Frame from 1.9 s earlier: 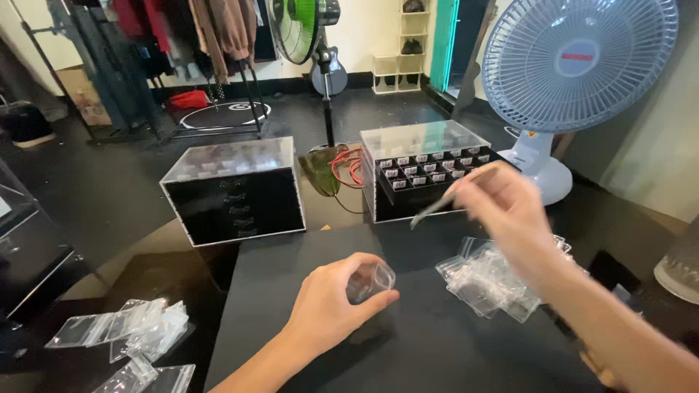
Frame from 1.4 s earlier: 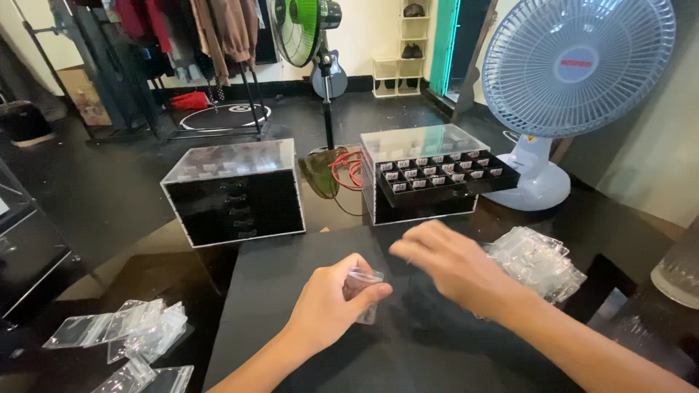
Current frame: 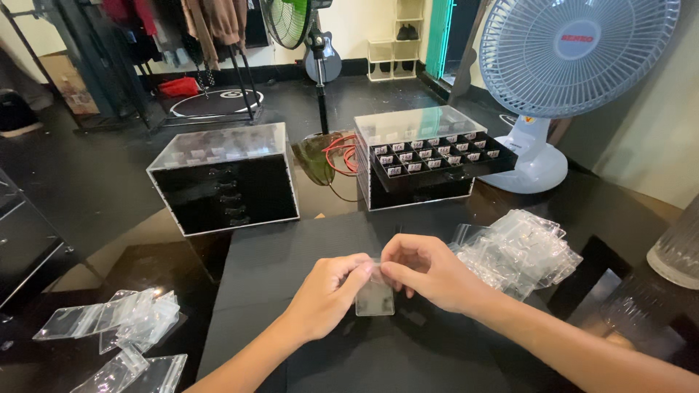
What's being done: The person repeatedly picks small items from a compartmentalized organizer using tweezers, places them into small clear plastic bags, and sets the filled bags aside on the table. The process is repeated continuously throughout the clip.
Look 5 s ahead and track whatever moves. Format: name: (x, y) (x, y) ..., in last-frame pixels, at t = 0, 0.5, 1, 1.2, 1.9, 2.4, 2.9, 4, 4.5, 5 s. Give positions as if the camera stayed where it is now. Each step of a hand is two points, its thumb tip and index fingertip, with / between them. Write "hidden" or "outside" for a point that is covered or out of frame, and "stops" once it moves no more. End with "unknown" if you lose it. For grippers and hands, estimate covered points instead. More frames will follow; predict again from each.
small clear zip bag: (69, 322) (69, 322) (69, 322) (69, 322) (69, 322) (69, 322) (69, 322) (71, 322) (151, 253) (390, 285)
left hand: (368, 265)/(374, 294) (371, 260)/(374, 290) (368, 264)/(358, 293) (370, 265)/(348, 292) (376, 270)/(355, 292) (374, 279)/(355, 298) (379, 280)/(378, 281) (73, 318)/(87, 303) (142, 261)/(139, 248) (389, 270)/(400, 267)
right hand: (383, 267)/(384, 275) (390, 262)/(391, 268) (390, 264)/(392, 269) (394, 266)/(396, 271) (388, 270)/(393, 275) (388, 274)/(390, 279) (450, 244)/(458, 253) (437, 261)/(440, 268) (412, 273)/(409, 278) (402, 274)/(404, 294)

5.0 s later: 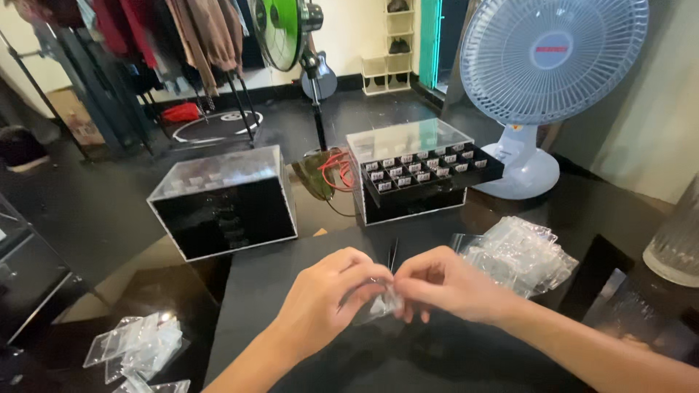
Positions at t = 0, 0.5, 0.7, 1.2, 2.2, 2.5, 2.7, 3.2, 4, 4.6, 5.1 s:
metal tweezers: (392, 255) (392, 255) (392, 255) (386, 268) (468, 144) (467, 151) (466, 150) (466, 151) hidden hidden (383, 258)
small clear zip bag: (378, 302) (358, 322) (375, 314) (349, 284) (352, 287) (356, 293) (356, 291) (352, 284) (343, 298) (364, 292) (371, 304)
left hand: (380, 286)/(390, 282) (370, 298)/(376, 297) (381, 306)/(377, 303) (373, 296)/(364, 262) (375, 297)/(364, 268) (378, 304)/(368, 278) (378, 303)/(368, 274) (378, 296)/(368, 271) (356, 273)/(358, 286) (366, 278)/(374, 281) (364, 282)/(375, 292)
right hand: (393, 289)/(396, 308) (377, 298)/(382, 305) (382, 292)/(394, 297) (395, 254)/(383, 250) (473, 139)/(474, 143) (469, 148)/(475, 156) (476, 142)/(481, 151) (480, 138)/(483, 149) (413, 255)/(369, 255) (383, 268)/(386, 274) (378, 278)/(383, 286)

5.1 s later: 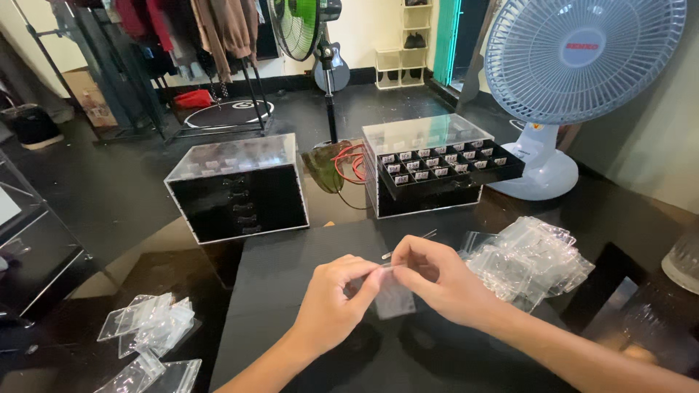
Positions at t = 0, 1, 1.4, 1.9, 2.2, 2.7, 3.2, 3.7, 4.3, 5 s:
metal tweezers: (410, 243) (410, 243) (410, 243) (410, 243) (410, 243) (410, 243) (410, 243) (410, 243) (410, 243) (395, 251)
small clear zip bag: (393, 293) (398, 288) (438, 272) hidden hidden hidden hidden hidden hidden hidden
small clear zip bag: (124, 321) (124, 321) (124, 321) (123, 330) (122, 336) (109, 340) (256, 272) (386, 259) (388, 285) (361, 270)
left hand: (381, 273)/(391, 283) (391, 275)/(385, 280) (378, 264)/(384, 270) (125, 308)/(138, 309) (125, 325)/(129, 315) (115, 322)/(127, 319) (235, 258)/(248, 263) (368, 242)/(378, 251) (382, 278)/(383, 283) (382, 275)/(368, 251)
right hand: (395, 270)/(400, 278) (401, 267)/(403, 272) (444, 260)/(445, 268) (500, 237)/(492, 231) (461, 260)/(457, 265) (451, 260)/(451, 267) (406, 278)/(404, 280) (408, 251)/(403, 259) (392, 281)/(398, 288) (412, 251)/(394, 244)

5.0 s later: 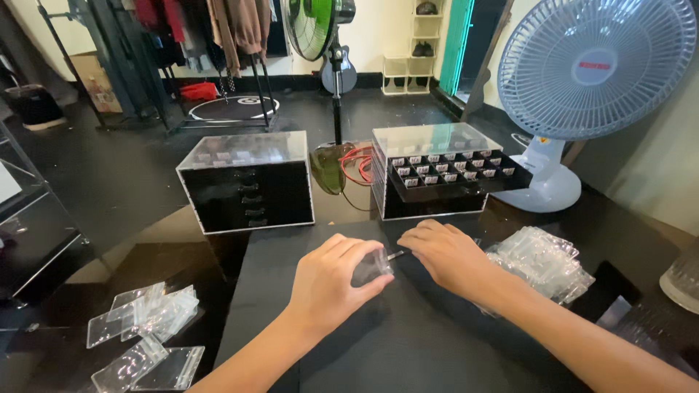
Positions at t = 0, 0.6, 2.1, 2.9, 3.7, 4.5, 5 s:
metal tweezers: (402, 252) (488, 158) (508, 161) (444, 213) (418, 304) stops
small clear zip bag: (371, 267) (382, 276) (384, 277) (374, 262) (381, 274) (394, 280) (396, 286)
left hand: (390, 274)/(378, 250) (403, 284)/(392, 258) (402, 287)/(392, 266) (398, 275)/(384, 250) (399, 277)/(380, 248) (396, 265)/(388, 282) (395, 276)/(387, 290)
right hand: (418, 253)/(400, 246) (482, 159)/(489, 156) (513, 154)/(521, 161) (447, 212)/(450, 209) (394, 274)/(394, 280) (404, 266)/(406, 271) (400, 273)/(406, 278)

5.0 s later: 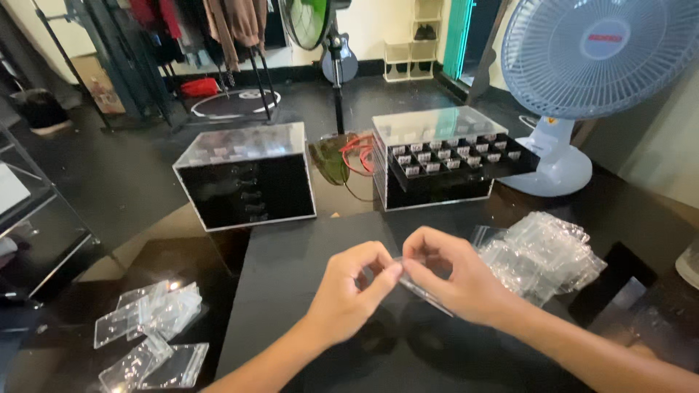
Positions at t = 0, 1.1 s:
small clear zip bag: (398, 278) (481, 255)
left hand: (398, 267)/(390, 282) (366, 249)/(372, 228)
right hand: (403, 264)/(409, 269) (484, 239)/(490, 244)

